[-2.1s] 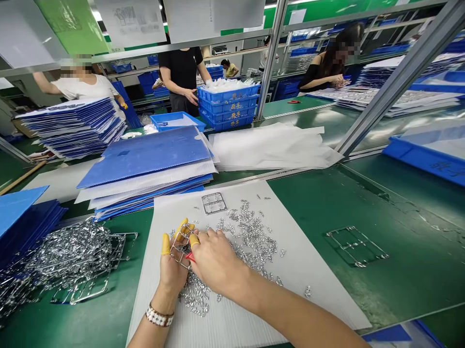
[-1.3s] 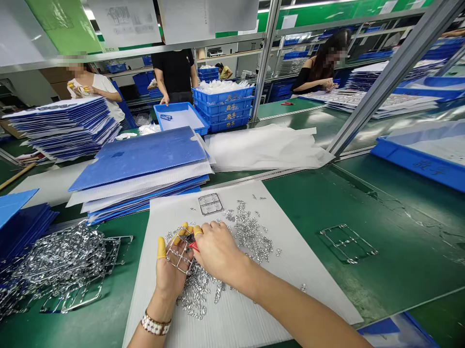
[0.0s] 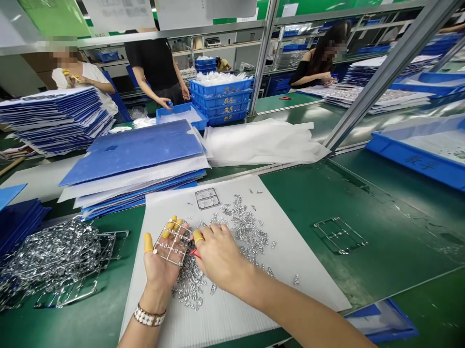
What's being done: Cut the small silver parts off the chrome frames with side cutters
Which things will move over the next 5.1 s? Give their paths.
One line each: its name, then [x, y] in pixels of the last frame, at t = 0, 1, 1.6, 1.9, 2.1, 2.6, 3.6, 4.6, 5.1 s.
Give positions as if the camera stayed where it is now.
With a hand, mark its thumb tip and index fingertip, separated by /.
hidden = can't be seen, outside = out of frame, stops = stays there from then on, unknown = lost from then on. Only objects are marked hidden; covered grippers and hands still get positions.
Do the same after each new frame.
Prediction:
red-handled side cutters: [194, 251] [192, 256] [195, 234] [167, 288] [181, 260] [181, 248] [181, 247] [188, 235] [197, 241]
chrome sprue frame: [173, 244] [170, 243] [161, 237] [174, 244] stops
left hand: [150, 231]/[173, 219] [147, 232]/[171, 219] [155, 243]/[149, 215] [153, 226]/[174, 214] [153, 227]/[175, 217] [155, 227]/[178, 218] [155, 228]/[176, 218] [156, 229]/[179, 217] [151, 228]/[176, 217]
right hand: [197, 250]/[199, 242] [196, 255]/[194, 243] [189, 236]/[185, 226] [175, 275]/[167, 276] [178, 264]/[176, 245] [178, 249]/[183, 239] [179, 249]/[187, 241] [188, 237]/[195, 232] [194, 242]/[201, 233]

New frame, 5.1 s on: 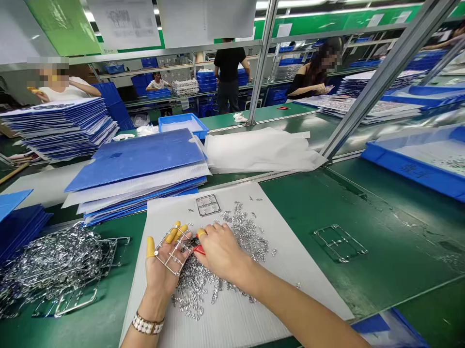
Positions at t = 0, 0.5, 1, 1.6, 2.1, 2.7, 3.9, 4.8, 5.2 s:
red-handled side cutters: [198, 247] [194, 251] [188, 264] [186, 264] [223, 245] [241, 226] [205, 259] [193, 258] [197, 248]
chrome sprue frame: [173, 251] [174, 250] [171, 250] [172, 249] [154, 242] hidden hidden hidden hidden
chrome sprue frame: [208, 205] [208, 205] [208, 205] [208, 205] [208, 205] [208, 205] [187, 244] stops
left hand: [153, 234]/[178, 223] [152, 235]/[177, 225] [149, 235]/[174, 225] [147, 236]/[174, 225] [162, 239]/[155, 220] [118, 218]/[107, 206] [178, 227]/[191, 218] [178, 228]/[189, 222] [178, 228]/[191, 226]
right hand: [195, 249]/[202, 239] [194, 253]/[200, 244] [186, 265]/[195, 253] [188, 264]/[192, 255] [226, 247]/[220, 237] [238, 229]/[236, 213] [204, 260]/[203, 244] [201, 252]/[199, 248] [201, 247]/[202, 238]

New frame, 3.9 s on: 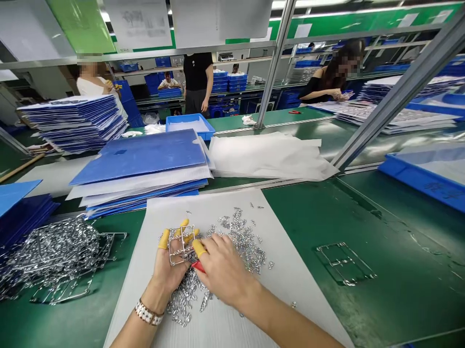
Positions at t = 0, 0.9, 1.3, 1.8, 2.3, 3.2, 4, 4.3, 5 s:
red-handled side cutters: [196, 264] [185, 262] [190, 252] [188, 249] [188, 251] [198, 243] [197, 256] [196, 256] [197, 239]
left hand: [173, 229]/[188, 220] [173, 230]/[185, 224] [172, 230]/[186, 228] [175, 231]/[182, 243] [175, 231]/[184, 238] [178, 232]/[193, 236] [174, 231]/[193, 231] [173, 231]/[193, 231] [187, 248]/[174, 220]
right hand: [196, 265]/[196, 249] [193, 256]/[192, 252] [194, 251]/[196, 242] [191, 248]/[193, 237] [196, 249]/[197, 242] [203, 247]/[205, 241] [206, 259]/[206, 258] [207, 260]/[206, 255] [195, 242]/[190, 232]

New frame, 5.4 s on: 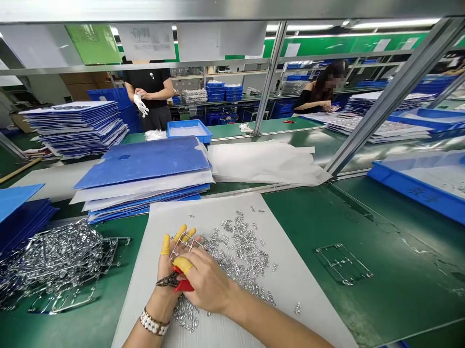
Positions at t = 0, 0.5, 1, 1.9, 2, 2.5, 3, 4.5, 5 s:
red-handled side cutters: [179, 283] [192, 263] [192, 261] [197, 250] [197, 249] [205, 253] [202, 256] [231, 253] [257, 242]
chrome sprue frame: [185, 249] [182, 254] [182, 253] [182, 255] [182, 254] [182, 254] [180, 254] [146, 247] hidden
left hand: [172, 234]/[187, 225] [167, 234]/[183, 226] [166, 234]/[183, 226] [169, 235]/[184, 234] [169, 235]/[183, 234] [166, 233]/[185, 227] [164, 235]/[184, 227] [140, 238]/[145, 222] [91, 226]/[73, 216]
right hand: [183, 279]/[177, 267] [190, 263]/[194, 251] [193, 264]/[197, 255] [198, 249]/[203, 244] [197, 250]/[203, 244] [207, 255]/[211, 247] [204, 257]/[208, 249] [229, 255]/[226, 237] [253, 244]/[255, 227]

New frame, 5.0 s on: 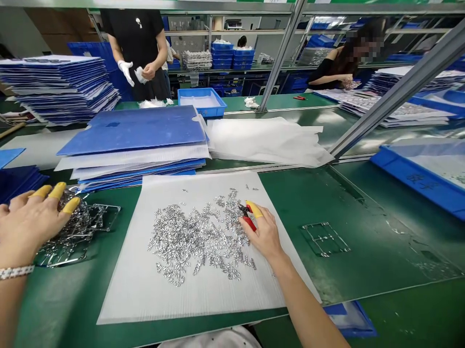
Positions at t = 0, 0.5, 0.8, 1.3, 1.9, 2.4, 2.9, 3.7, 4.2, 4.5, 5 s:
red-handled side cutters: [246, 216] [254, 216] [251, 219] [249, 220] [249, 220] [249, 222] [210, 222] [200, 218] [200, 219] [203, 221] [197, 232]
small silver part: hidden hidden hidden hidden [171, 216] [168, 216] [183, 222] [190, 222] [188, 223] stops
left hand: [81, 194]/[62, 184] [121, 213]/[113, 197] [172, 244]/[173, 228] [176, 233]/[180, 230] [169, 218]/[170, 211] [165, 213]/[164, 211] [183, 224]/[182, 221] [190, 223]/[187, 219] [187, 221]/[185, 220] stops
right hand: [242, 218]/[247, 202] [250, 216]/[253, 202] [247, 219]/[249, 204] [244, 220]/[245, 206] [245, 220]/[245, 205] [244, 221]/[244, 206] [204, 223]/[203, 211] [188, 224]/[192, 216] [190, 223]/[192, 216] [197, 223]/[194, 214] [195, 235]/[186, 224]

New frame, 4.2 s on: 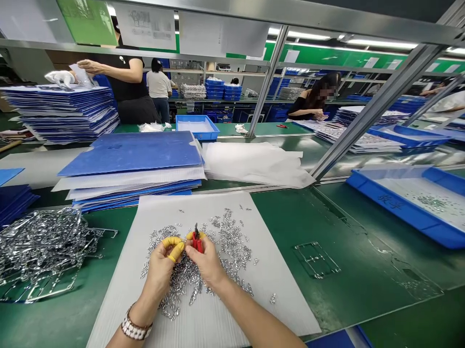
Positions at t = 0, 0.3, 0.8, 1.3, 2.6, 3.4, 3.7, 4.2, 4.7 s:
red-handled side cutters: [197, 241] [200, 243] [194, 255] [196, 245] [198, 250] [213, 242] [211, 248] [211, 247] [206, 238]
right hand: [187, 245]/[189, 237] [194, 244]/[191, 235] [192, 258]/[184, 246] [197, 249]/[198, 247] [201, 252]/[201, 252] [216, 245]/[215, 243] [216, 252]/[207, 244] [217, 249]/[208, 246] [198, 242]/[197, 233]

